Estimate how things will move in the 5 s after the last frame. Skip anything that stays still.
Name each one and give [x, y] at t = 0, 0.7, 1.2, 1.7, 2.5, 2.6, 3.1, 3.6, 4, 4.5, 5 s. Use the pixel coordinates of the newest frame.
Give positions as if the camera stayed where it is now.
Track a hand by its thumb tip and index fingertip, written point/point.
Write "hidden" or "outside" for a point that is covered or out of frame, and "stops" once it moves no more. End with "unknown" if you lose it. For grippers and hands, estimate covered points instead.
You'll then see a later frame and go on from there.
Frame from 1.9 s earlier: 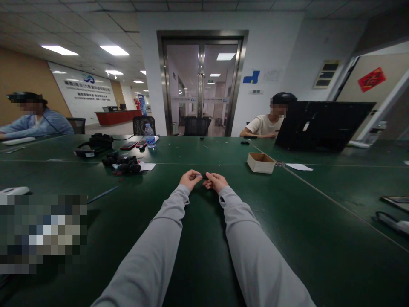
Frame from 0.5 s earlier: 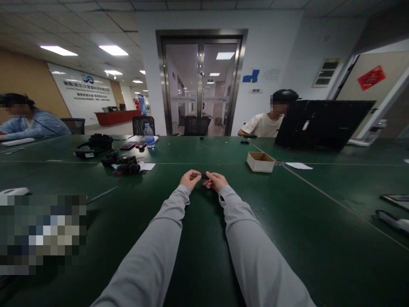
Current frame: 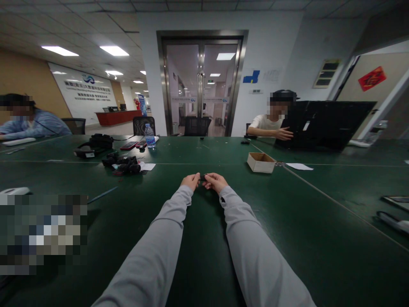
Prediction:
left hand: [199, 173]/[199, 183] [195, 170]/[196, 182] [202, 174]/[200, 175] [200, 174]/[200, 182] [196, 171]/[197, 182] [198, 172]/[198, 183] [204, 178]/[203, 176] [203, 177]/[202, 183] [203, 179]/[203, 183] [204, 179]/[204, 181] [204, 179]/[205, 176]

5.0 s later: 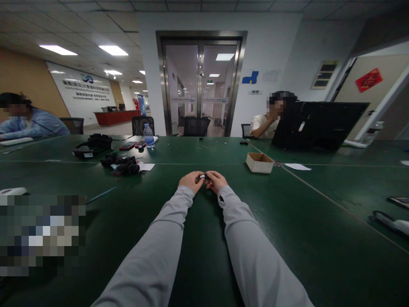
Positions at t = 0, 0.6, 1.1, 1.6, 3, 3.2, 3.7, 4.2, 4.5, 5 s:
left hand: [203, 179]/[204, 176] [203, 178]/[201, 180] [201, 174]/[201, 182] [197, 171]/[196, 184] [200, 174]/[199, 180] [201, 175]/[200, 177] [202, 178]/[200, 174] [202, 177]/[201, 176] stops

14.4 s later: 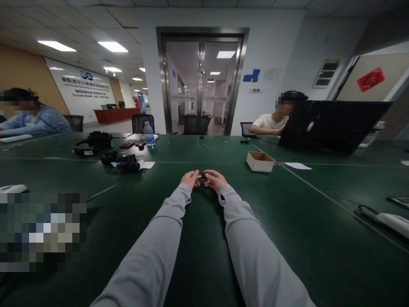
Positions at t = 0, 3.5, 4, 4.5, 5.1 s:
small black plastic gadget: [201, 176] [224, 191] [218, 186] [216, 184] [205, 177]
right hand: [204, 175]/[205, 172] [221, 197]/[223, 193] [215, 192]/[217, 188] [212, 189]/[214, 185] [200, 179]/[203, 178]

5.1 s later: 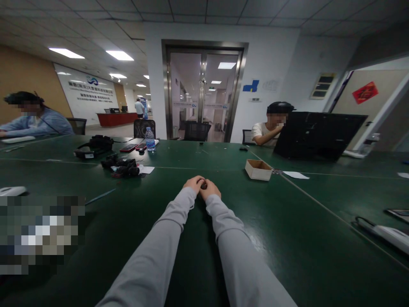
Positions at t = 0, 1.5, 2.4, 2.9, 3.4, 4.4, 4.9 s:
left hand: [202, 181]/[205, 180] [196, 182]/[196, 182] [196, 179]/[195, 185] [195, 178]/[194, 187] [195, 179]/[195, 181] stops

